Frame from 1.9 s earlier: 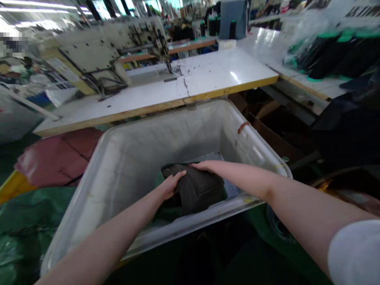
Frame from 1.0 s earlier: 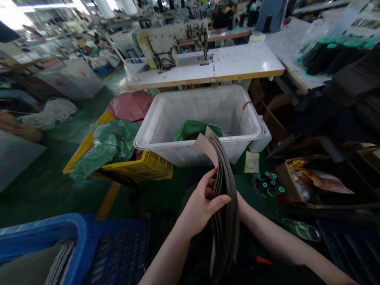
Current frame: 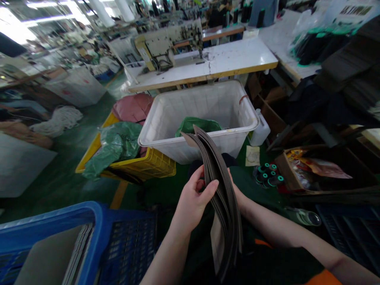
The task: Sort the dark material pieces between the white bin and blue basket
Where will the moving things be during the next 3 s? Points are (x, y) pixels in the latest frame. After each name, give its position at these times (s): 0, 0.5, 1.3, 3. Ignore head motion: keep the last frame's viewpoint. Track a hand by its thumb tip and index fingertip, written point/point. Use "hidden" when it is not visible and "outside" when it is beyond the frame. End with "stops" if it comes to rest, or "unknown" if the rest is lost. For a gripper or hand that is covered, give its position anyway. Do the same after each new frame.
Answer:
stack of dark rectangular panels: (223, 199) (218, 194) (216, 197) (211, 186)
left hand: (217, 181)/(213, 166) (204, 181)/(210, 169) (223, 189)/(218, 179) (207, 178)/(216, 173)

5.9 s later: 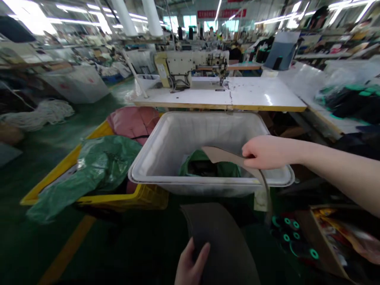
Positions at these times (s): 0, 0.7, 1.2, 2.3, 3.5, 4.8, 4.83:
right hand: (244, 165)/(253, 168) outside outside outside outside unknown

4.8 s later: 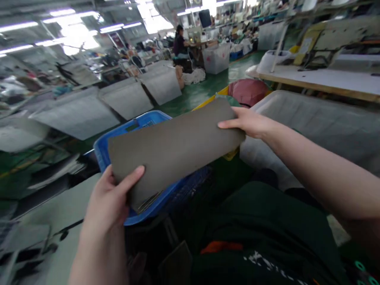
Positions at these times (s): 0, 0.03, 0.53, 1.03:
stack of dark rectangular panels: (177, 150) (168, 150) (156, 164) (158, 168)
left hand: (146, 169)/(136, 158) (136, 169)/(129, 160) (136, 184)/(135, 181) (131, 164)/(114, 156)
right hand: (222, 127)/(219, 118) (208, 125)/(206, 119) (175, 144)/(178, 141) (176, 139)/(183, 132)

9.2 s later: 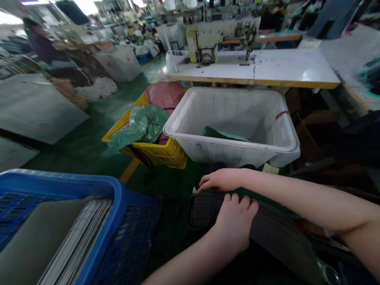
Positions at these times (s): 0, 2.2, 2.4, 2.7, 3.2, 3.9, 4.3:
stack of dark curved panels: (252, 222) hidden (277, 240) (236, 210) (238, 207) (246, 211) (235, 206)
right hand: (214, 185)/(202, 188) outside (333, 263)/(332, 222) (242, 225)/(242, 190) (245, 211)/(243, 193) (258, 233)/(248, 192) (254, 239)/(252, 191)

